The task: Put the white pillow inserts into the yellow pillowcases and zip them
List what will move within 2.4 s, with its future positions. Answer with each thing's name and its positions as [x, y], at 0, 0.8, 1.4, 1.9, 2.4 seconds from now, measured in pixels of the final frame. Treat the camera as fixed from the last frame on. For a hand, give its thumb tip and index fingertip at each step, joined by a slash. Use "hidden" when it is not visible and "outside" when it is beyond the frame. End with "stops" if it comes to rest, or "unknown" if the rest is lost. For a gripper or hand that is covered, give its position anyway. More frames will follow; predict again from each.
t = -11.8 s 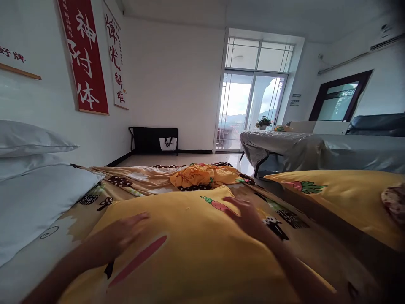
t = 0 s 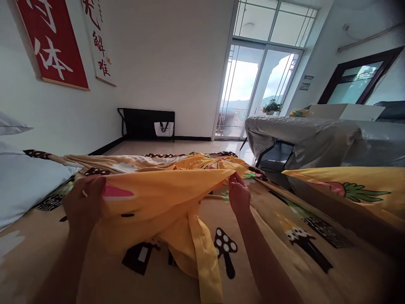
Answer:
yellow rabbit-print pillowcase: [168, 207] [167, 223] [169, 225] stops
left hand: [103, 178]/[101, 176] [151, 208]/[149, 202] [157, 207]/[145, 216] [130, 184]/[130, 195] [153, 231]/[162, 228]
right hand: [232, 183]/[234, 171] [229, 180]/[239, 172] [241, 177]/[245, 174] [235, 181]/[240, 170] [241, 180]/[249, 167]

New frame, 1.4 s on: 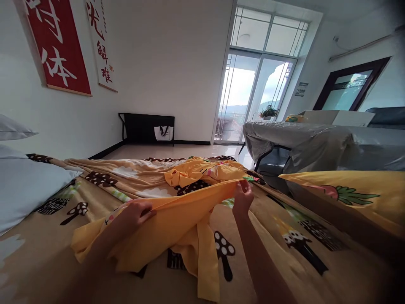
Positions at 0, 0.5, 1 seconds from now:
left hand: [157, 210]/[145, 219] [132, 187]/[131, 198] [152, 233]/[161, 231]

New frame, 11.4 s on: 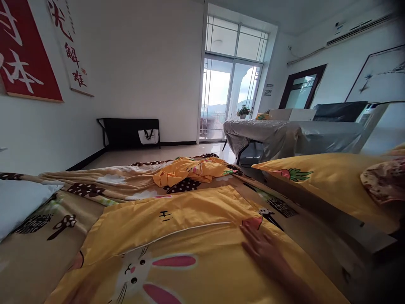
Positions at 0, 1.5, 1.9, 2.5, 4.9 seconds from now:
yellow rabbit-print pillowcase: [184, 252] [180, 233] [177, 231] [180, 223] [189, 220]
right hand: [241, 243]/[238, 227] [229, 191]/[228, 186] [228, 187]/[229, 187] [226, 181]/[227, 178] unknown

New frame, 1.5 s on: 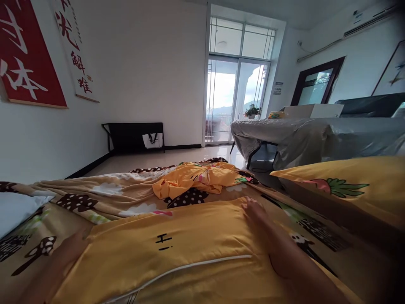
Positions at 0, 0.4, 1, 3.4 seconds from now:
yellow rabbit-print pillowcase: [184, 258] [180, 254] [183, 249] [194, 247]
right hand: [244, 205]/[243, 198] [243, 200]/[244, 199] [240, 192]/[241, 189] unknown

